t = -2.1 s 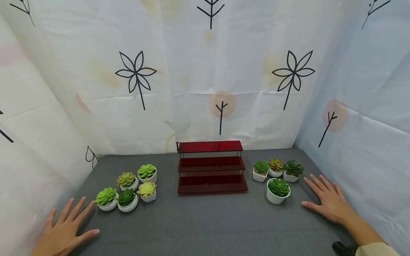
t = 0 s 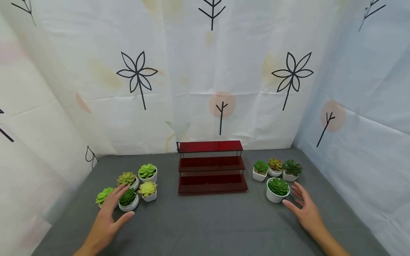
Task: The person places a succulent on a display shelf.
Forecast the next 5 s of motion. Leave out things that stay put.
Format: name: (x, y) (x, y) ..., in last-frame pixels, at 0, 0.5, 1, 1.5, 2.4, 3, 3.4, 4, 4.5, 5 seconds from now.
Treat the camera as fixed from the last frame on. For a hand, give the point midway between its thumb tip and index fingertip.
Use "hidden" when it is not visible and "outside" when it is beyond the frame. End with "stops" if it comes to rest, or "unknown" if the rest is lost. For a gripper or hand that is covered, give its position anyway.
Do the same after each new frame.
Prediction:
green succulent in tall round white pot: (277, 190) (277, 190) (275, 187) (268, 179) (256, 161) (248, 150) (245, 142) (236, 139) (228, 140) (222, 139)
left hand: (130, 199) (144, 192) (157, 188) (170, 187) (178, 179) stops
right hand: (289, 191) (282, 186) (277, 184) (270, 177) (258, 159) (249, 148) (246, 140) (237, 136) (229, 138) (222, 136)

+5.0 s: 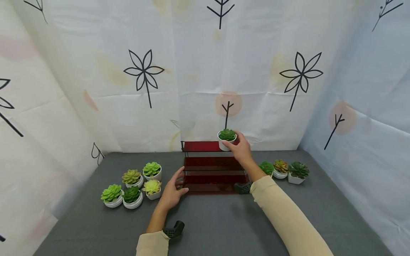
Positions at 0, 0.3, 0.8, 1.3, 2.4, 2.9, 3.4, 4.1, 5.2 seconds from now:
right hand: (227, 136) (225, 136) (220, 136) (224, 135) (246, 159) (261, 172) (270, 178) (271, 176) (269, 172)

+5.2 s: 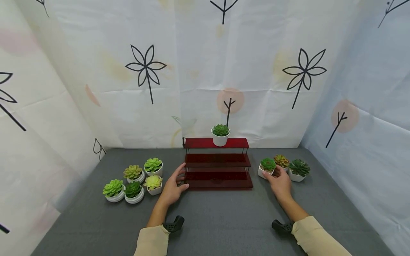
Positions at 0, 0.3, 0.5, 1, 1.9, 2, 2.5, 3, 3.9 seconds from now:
small green succulent in square white pot: (267, 168) (265, 163) (265, 156) (260, 145) (250, 135) (248, 135) (243, 135) stops
right hand: (270, 169) (268, 163) (267, 158) (261, 146) (252, 136) (250, 136) (246, 136) (244, 136) (248, 134)

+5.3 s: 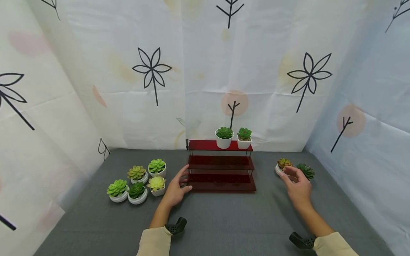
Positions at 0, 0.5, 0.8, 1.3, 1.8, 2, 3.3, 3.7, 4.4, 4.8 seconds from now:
dark green succulent in angular white pot: (305, 174) (305, 174) (305, 174) (305, 174) (304, 175) (303, 174) (303, 175) (293, 175) (271, 169) (259, 163)
right hand: (284, 170) (292, 180) (301, 183) (310, 181) (307, 179) (306, 178) (307, 179) (295, 179) (271, 173) (261, 167)

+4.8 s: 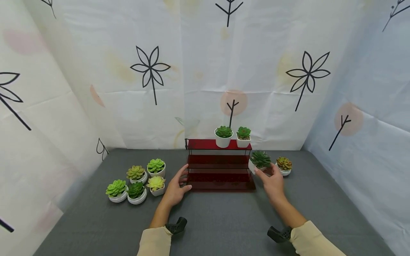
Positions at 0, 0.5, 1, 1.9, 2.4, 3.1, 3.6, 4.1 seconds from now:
dark green succulent in angular white pot: (259, 162) (249, 159) (242, 157) (230, 156) (227, 155) stops
right hand: (261, 166) (251, 162) (246, 161) (236, 157) (233, 157) (231, 157) (244, 159) (263, 159)

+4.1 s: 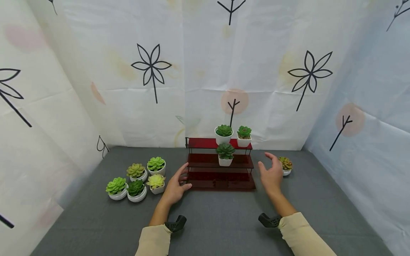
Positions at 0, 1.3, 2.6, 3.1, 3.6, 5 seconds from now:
yellow-red succulent in ribbed round white pot: (285, 166) (285, 166) (283, 166) (278, 166) (269, 160) (246, 156)
right hand: (263, 158) (289, 163) (284, 169) (281, 169) (270, 162) (247, 157)

